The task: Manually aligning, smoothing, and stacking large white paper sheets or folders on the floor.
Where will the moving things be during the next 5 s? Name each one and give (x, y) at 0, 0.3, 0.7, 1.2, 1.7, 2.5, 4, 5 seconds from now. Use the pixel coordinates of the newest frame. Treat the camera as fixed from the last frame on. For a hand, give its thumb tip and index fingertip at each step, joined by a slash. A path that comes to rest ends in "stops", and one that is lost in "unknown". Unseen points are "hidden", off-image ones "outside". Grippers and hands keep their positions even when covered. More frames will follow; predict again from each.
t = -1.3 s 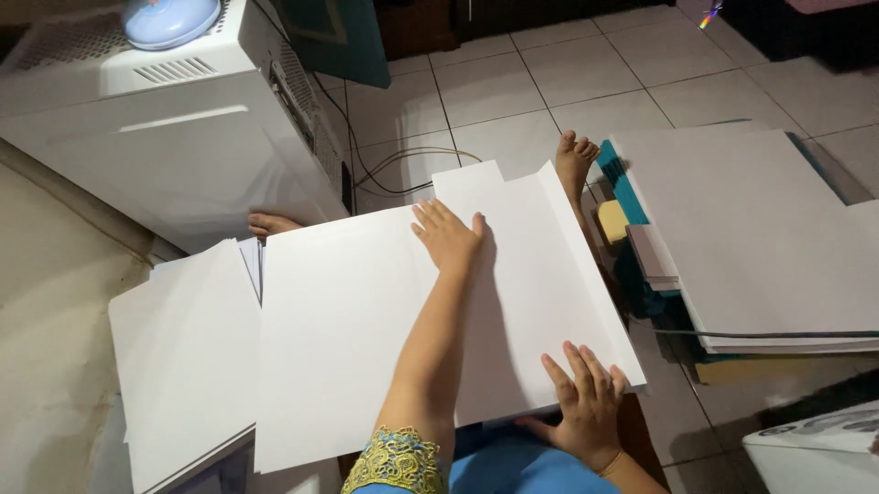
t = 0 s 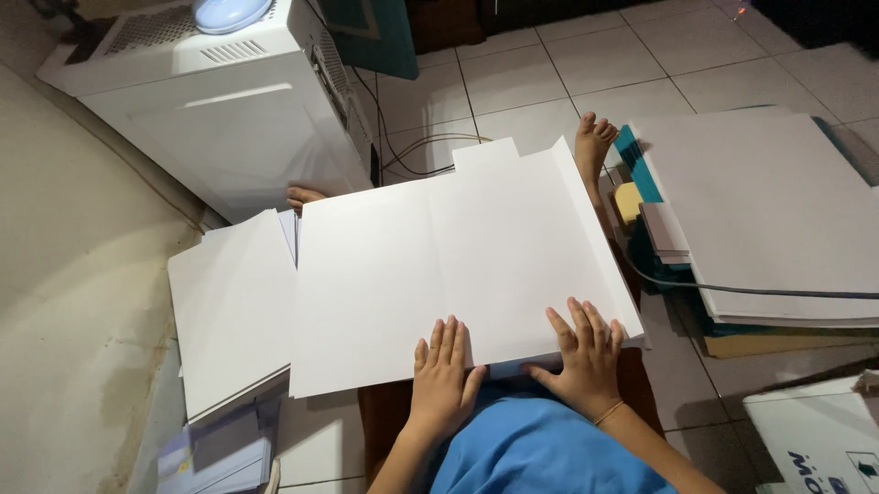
left hand: (483, 366)/(462, 324) (481, 307)/(456, 271) (463, 192)/(423, 183) (516, 190)/(502, 161) (479, 255)/(442, 227) (482, 308)/(450, 271) (481, 281)/(448, 248) (470, 206)/(436, 185)

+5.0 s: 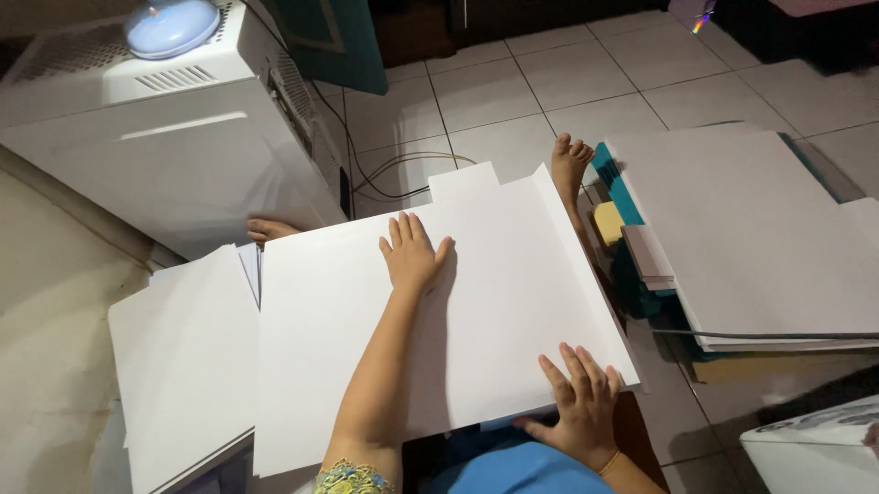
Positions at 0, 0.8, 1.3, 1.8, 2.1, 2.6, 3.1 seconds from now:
left hand: (448, 238)/(410, 215) (451, 216)/(422, 197) (484, 353)/(446, 312) (318, 401)/(263, 392) (409, 393)/(370, 362) (326, 394)/(273, 387) (430, 395)/(420, 352)
right hand: (512, 421)/(543, 360) (516, 420)/(545, 358) (518, 423)/(542, 357) (540, 383)/(574, 334) (452, 395)/(464, 348) (542, 346)/(573, 310) (446, 400)/(435, 363)

